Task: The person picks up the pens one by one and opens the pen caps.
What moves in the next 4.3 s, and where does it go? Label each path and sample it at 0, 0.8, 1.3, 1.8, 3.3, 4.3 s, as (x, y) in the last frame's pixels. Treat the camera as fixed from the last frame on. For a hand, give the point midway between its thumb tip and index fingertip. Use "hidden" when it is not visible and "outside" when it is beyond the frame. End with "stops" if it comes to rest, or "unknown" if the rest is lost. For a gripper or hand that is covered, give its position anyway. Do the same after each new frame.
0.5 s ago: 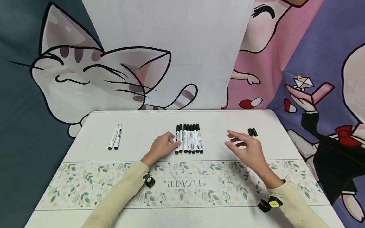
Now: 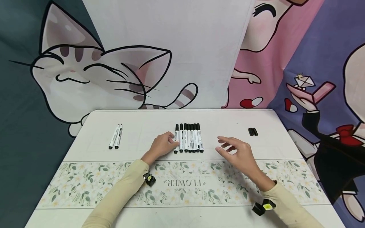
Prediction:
white marker pen: (176, 141) (171, 135) (174, 133) (177, 144) (185, 159) (187, 160)
black pen cap: (177, 127) (176, 123) (181, 121) (190, 133) (197, 150) (199, 151)
left hand: (176, 140) (169, 138) (171, 137) (177, 146) (186, 162) (188, 163)
right hand: (218, 144) (211, 142) (210, 136) (202, 136) (195, 152) (196, 155)

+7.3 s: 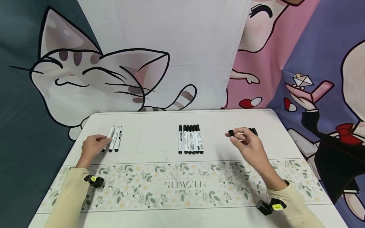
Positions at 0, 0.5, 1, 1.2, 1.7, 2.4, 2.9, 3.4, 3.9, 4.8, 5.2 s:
black pen cap: (232, 133) (241, 132) (253, 128) (258, 126) (264, 125) (261, 130) (257, 131) stops
left hand: (107, 138) (108, 140) (107, 141) (106, 140) (113, 136) (141, 147) (150, 150) (164, 139) (176, 141) (179, 143) (176, 144)
right hand: (231, 136) (241, 134) (255, 130) (259, 127) (265, 125) (262, 130) (260, 132) (260, 128) (248, 128) (225, 142) (219, 139)

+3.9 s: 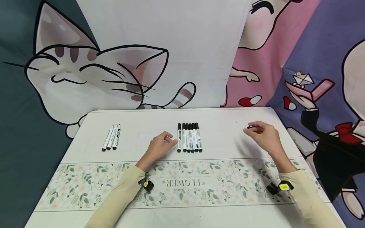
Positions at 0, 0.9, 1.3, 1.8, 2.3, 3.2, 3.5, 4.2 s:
white marker pen: (179, 139) (178, 139) (178, 139) (174, 135) (177, 138) (178, 154) (181, 157) (181, 157)
black pen cap: (179, 127) (178, 126) (179, 126) (178, 122) (184, 126) (192, 145) (194, 146) (195, 147)
left hand: (174, 139) (178, 142) (175, 142) (171, 141) (174, 142) (178, 156) (183, 159) (184, 159)
right hand: (247, 127) (225, 141) (218, 138) (207, 135) (200, 133) (190, 147) stops

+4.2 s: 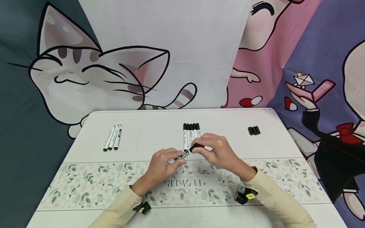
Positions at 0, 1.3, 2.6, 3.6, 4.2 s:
white marker pen: (182, 156) (183, 158) (139, 137) (104, 132) (104, 136)
black pen cap: (196, 147) (195, 151) (210, 137) (231, 129) (250, 129)
left hand: (185, 158) (185, 160) (138, 143) (100, 135) (100, 137)
right hand: (191, 150) (191, 152) (209, 139) (232, 132) (251, 130)

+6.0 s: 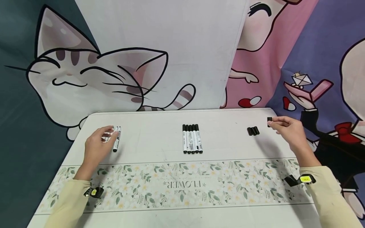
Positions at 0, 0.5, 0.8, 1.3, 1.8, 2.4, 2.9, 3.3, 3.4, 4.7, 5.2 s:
black pen cap: (269, 121) (265, 124) (264, 127) (261, 129) stops
left hand: (113, 130) (137, 138) (149, 148) (164, 161) (171, 163) (174, 150) (180, 140) (183, 139) (183, 138) (182, 141) (176, 145)
right hand: (271, 121) (267, 123) (265, 126) (263, 128) (263, 129) (264, 125) (253, 122) (237, 129) (233, 131) (206, 145) (203, 142)

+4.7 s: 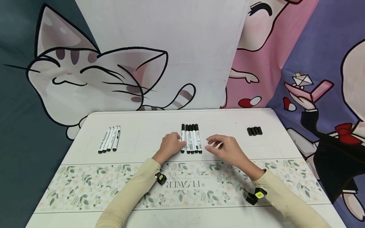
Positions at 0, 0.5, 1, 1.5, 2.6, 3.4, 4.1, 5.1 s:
white marker pen: (183, 140) (179, 139) (175, 138) (178, 151) (183, 159) (182, 159) (173, 158) (128, 138)
black pen cap: (183, 127) (185, 128) (184, 127) (194, 143) (198, 152) (198, 152) (203, 147) (216, 135)
left hand: (182, 141) (175, 145) (173, 141) (177, 152) (187, 161) (186, 161) (176, 159) (127, 142)
right hand: (206, 145) (202, 142) (204, 136) (198, 143) (195, 154) (195, 154) (202, 149) (216, 136)

